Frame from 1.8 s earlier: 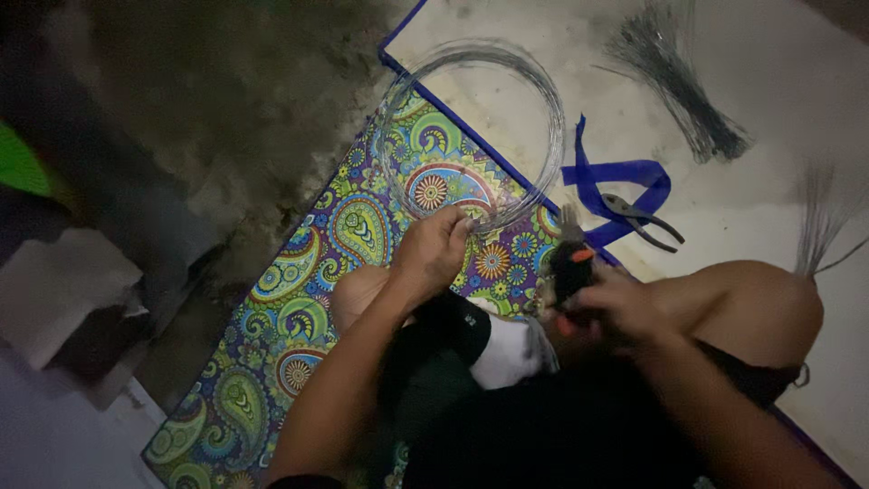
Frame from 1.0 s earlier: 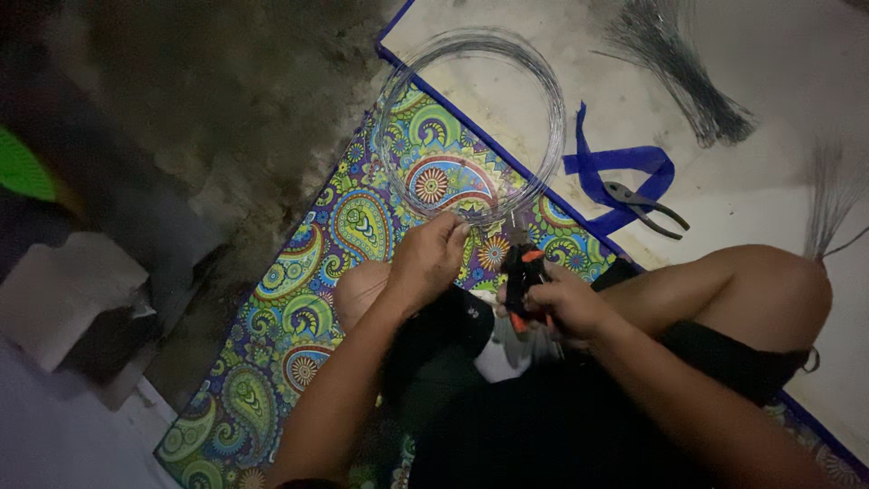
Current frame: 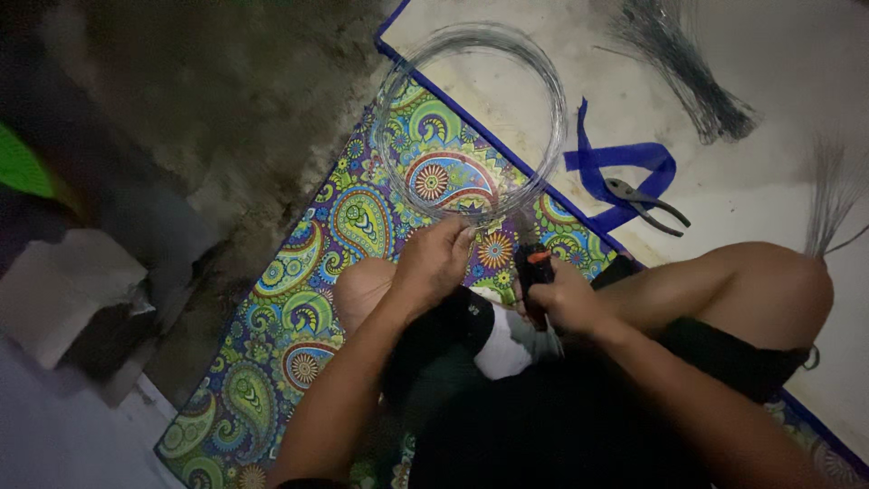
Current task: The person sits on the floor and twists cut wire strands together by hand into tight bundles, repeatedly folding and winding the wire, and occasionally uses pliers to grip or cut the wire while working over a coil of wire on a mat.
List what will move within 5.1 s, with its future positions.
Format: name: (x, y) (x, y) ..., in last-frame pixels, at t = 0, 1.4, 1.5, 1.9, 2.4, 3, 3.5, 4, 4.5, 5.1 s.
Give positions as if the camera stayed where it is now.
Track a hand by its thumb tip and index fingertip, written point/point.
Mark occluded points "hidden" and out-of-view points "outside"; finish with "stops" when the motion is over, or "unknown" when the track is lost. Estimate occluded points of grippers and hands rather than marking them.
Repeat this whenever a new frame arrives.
thin wire strands being twisted: (475, 228) (527, 229) (526, 228) (528, 219) (524, 216) (524, 208) (525, 203) (522, 213) (542, 238) (550, 245)
left hand: (472, 229)/(472, 226) (530, 246)/(525, 239) (529, 244)/(522, 243) (525, 237)/(528, 225) (522, 235)/(526, 216) (515, 222)/(511, 208) (510, 219)/(510, 202) (512, 220)/(512, 206) (530, 248)/(538, 248) (535, 256)/(547, 254)
right hand: (528, 296)/(518, 280) (536, 215)/(532, 217) (534, 214)/(533, 218) (539, 201)/(540, 207) (535, 206)/(534, 207) (550, 203)/(556, 185) (542, 213)/(543, 194) (542, 228)/(538, 207) (563, 261)/(556, 207) (579, 223)/(562, 216)

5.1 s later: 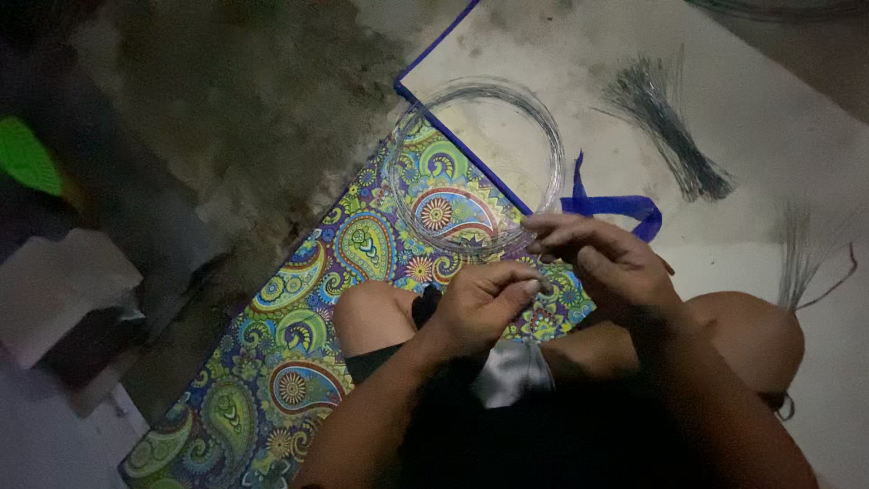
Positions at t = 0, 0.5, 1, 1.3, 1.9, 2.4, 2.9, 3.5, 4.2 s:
thin wire strands being twisted: (547, 278) (547, 270) (535, 259) (526, 260) (530, 261) (540, 271) (541, 268) (519, 263) (522, 265)
left hand: (533, 288)/(544, 287) (533, 276)/(546, 287) (528, 273)/(530, 265) (514, 253)/(512, 249) (521, 256)/(519, 253) (535, 282)/(527, 287) (540, 294)/(539, 290) (513, 260)/(509, 258) (518, 249)/(512, 252)
right hand: (577, 259)/(560, 252) (564, 264)/(564, 247) (553, 274)/(545, 259) (545, 279)/(543, 263) (541, 272)/(549, 266) (548, 274)/(556, 266) (549, 242)/(553, 249) (525, 276)/(535, 274) (526, 274)/(531, 271)

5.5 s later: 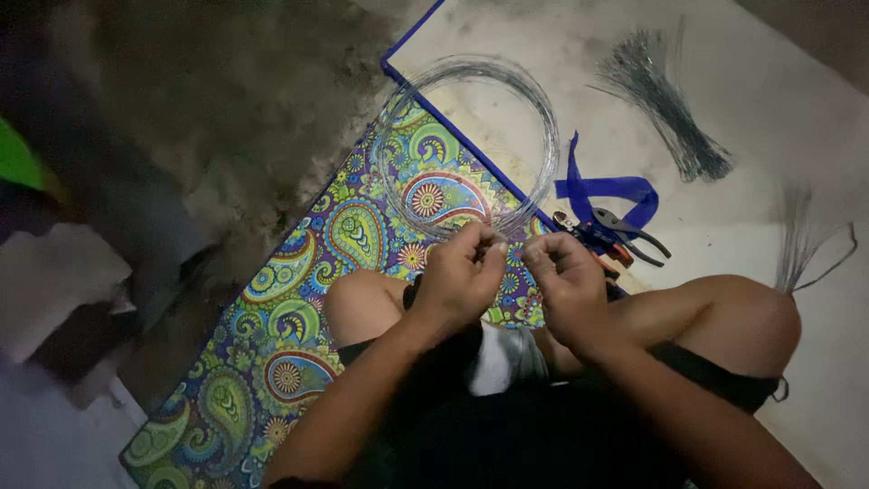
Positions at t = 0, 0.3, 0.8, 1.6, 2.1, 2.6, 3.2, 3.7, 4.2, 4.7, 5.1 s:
thin wire strands being twisted: (513, 246) (515, 259) (526, 257) (521, 263) (522, 267) (526, 272) (516, 253) (524, 269) stops
left hand: (502, 249)/(498, 249) (508, 254)/(502, 250) (524, 282)/(519, 276) (506, 271)/(508, 264) (516, 269)/(513, 265) (527, 293)/(526, 285) (510, 265)/(512, 250) (518, 285)/(513, 283) (516, 275)/(514, 272) (525, 270)/(514, 274) (511, 254)/(508, 264)
right hand: (531, 253)/(529, 252) (524, 268)/(533, 260) (536, 244)/(545, 240) (532, 269)/(535, 267) (535, 279)/(535, 272) (535, 261)/(535, 265) (524, 263)/(522, 256) (534, 279)/(533, 271) (532, 267)/(527, 270) (536, 271)/(528, 272) (531, 276)/(528, 278)

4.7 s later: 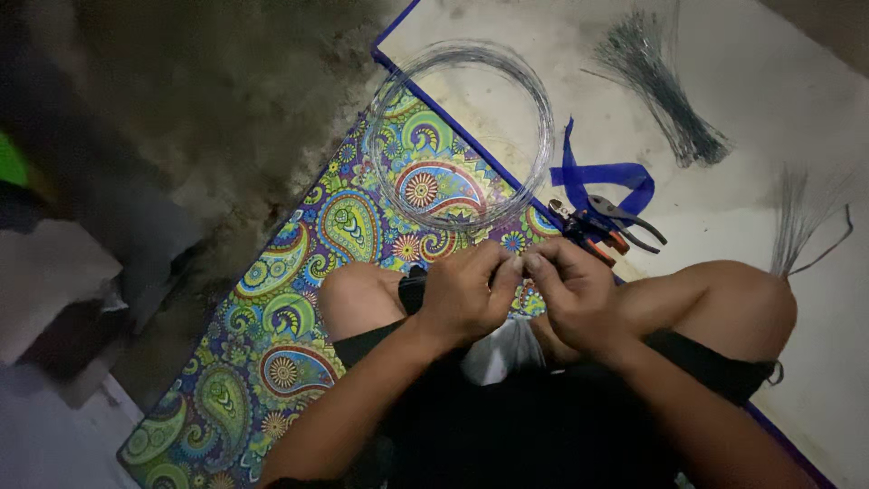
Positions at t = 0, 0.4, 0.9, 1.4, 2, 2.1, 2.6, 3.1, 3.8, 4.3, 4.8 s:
thin wire strands being twisted: (523, 257) (516, 254) (520, 258) (523, 263) (514, 273) (516, 271) (524, 266) (520, 271) (516, 275) (528, 264) (525, 266)
left hand: (521, 260)/(510, 264) (507, 244)/(504, 254) (510, 273)/(512, 256) (518, 276)/(518, 265) (507, 278)/(509, 277) (506, 279)/(509, 276) (506, 286)/(516, 271) (517, 277)/(511, 267) (513, 272)/(504, 283) (511, 288)/(521, 262) (520, 268)/(517, 267)
right hand: (532, 260)/(524, 262) (527, 266)/(524, 267) (531, 258)/(525, 265) (533, 263)/(529, 269) (519, 271)/(520, 278) (524, 269)/(524, 275) (530, 268)/(528, 275) (527, 270)/(523, 277) (522, 284)/(526, 283) (536, 266)/(532, 270) (534, 268)/(535, 270)

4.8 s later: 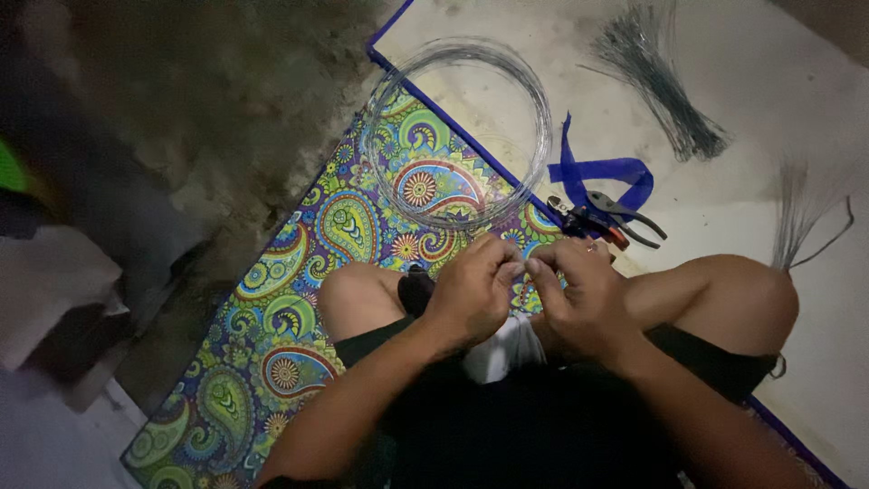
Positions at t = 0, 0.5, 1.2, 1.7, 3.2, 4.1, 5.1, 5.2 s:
gray slip-joint pliers: (623, 217) (623, 217) (607, 211) (607, 206) (551, 243) (550, 244) (533, 222) (537, 221)
thin wire strands being twisted: (524, 264) (529, 222) (460, 195) (458, 174) (532, 237) (532, 233) (516, 205) (520, 206)
left hand: (519, 266)/(517, 265) (519, 234)/(519, 231) (454, 204)/(464, 204) (451, 183)/(465, 186) (528, 251)/(528, 242) (525, 256)/(523, 240) (510, 221)/(510, 208) (512, 218)/(517, 215)
right hand: (533, 266)/(534, 268) (548, 220)/(547, 221) (609, 254)/(620, 206) (604, 242)/(626, 212) (569, 268)/(539, 210) (570, 266)/(546, 214) (541, 244)/(531, 193) (552, 251)/(534, 191)

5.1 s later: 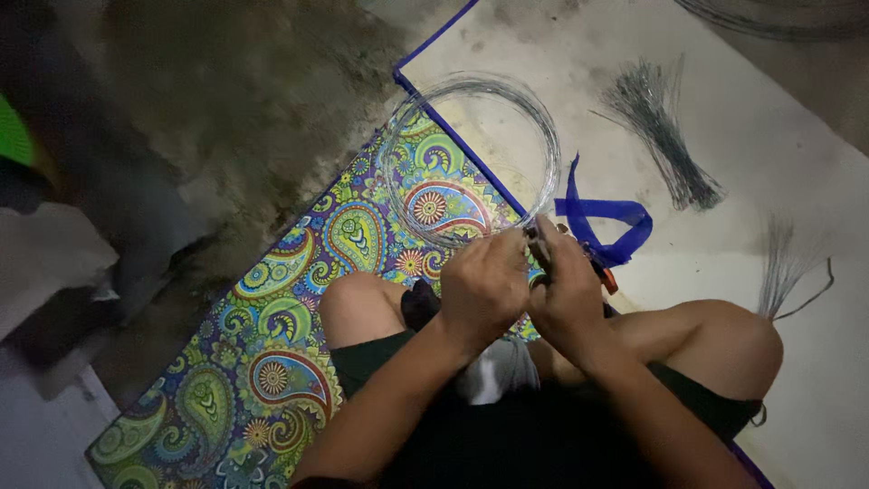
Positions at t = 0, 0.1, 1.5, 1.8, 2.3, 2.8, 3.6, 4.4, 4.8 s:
gray slip-joint pliers: (539, 249) (543, 249) (618, 235) (607, 228) (617, 250) stops
thin wire strands being twisted: (525, 231) (528, 232) (500, 213) (476, 193) (490, 226) (467, 251) (445, 277) (463, 268) (431, 200)
left hand: (520, 245)/(522, 233) (521, 243)/(525, 240) (490, 215)/(505, 212) (468, 196)/(482, 197) (480, 196)/(491, 205) (425, 153)/(437, 169) (379, 146)/(396, 146) (421, 165)/(438, 169) (437, 213)/(448, 217)
right hand: (543, 271)/(539, 221) (553, 280)/(542, 220) (613, 245)/(619, 231) (594, 215)/(605, 212) (498, 234)/(484, 226) (496, 289)/(489, 297) (491, 323)/(482, 329) (491, 318)/(483, 325) (494, 297)/(482, 294)

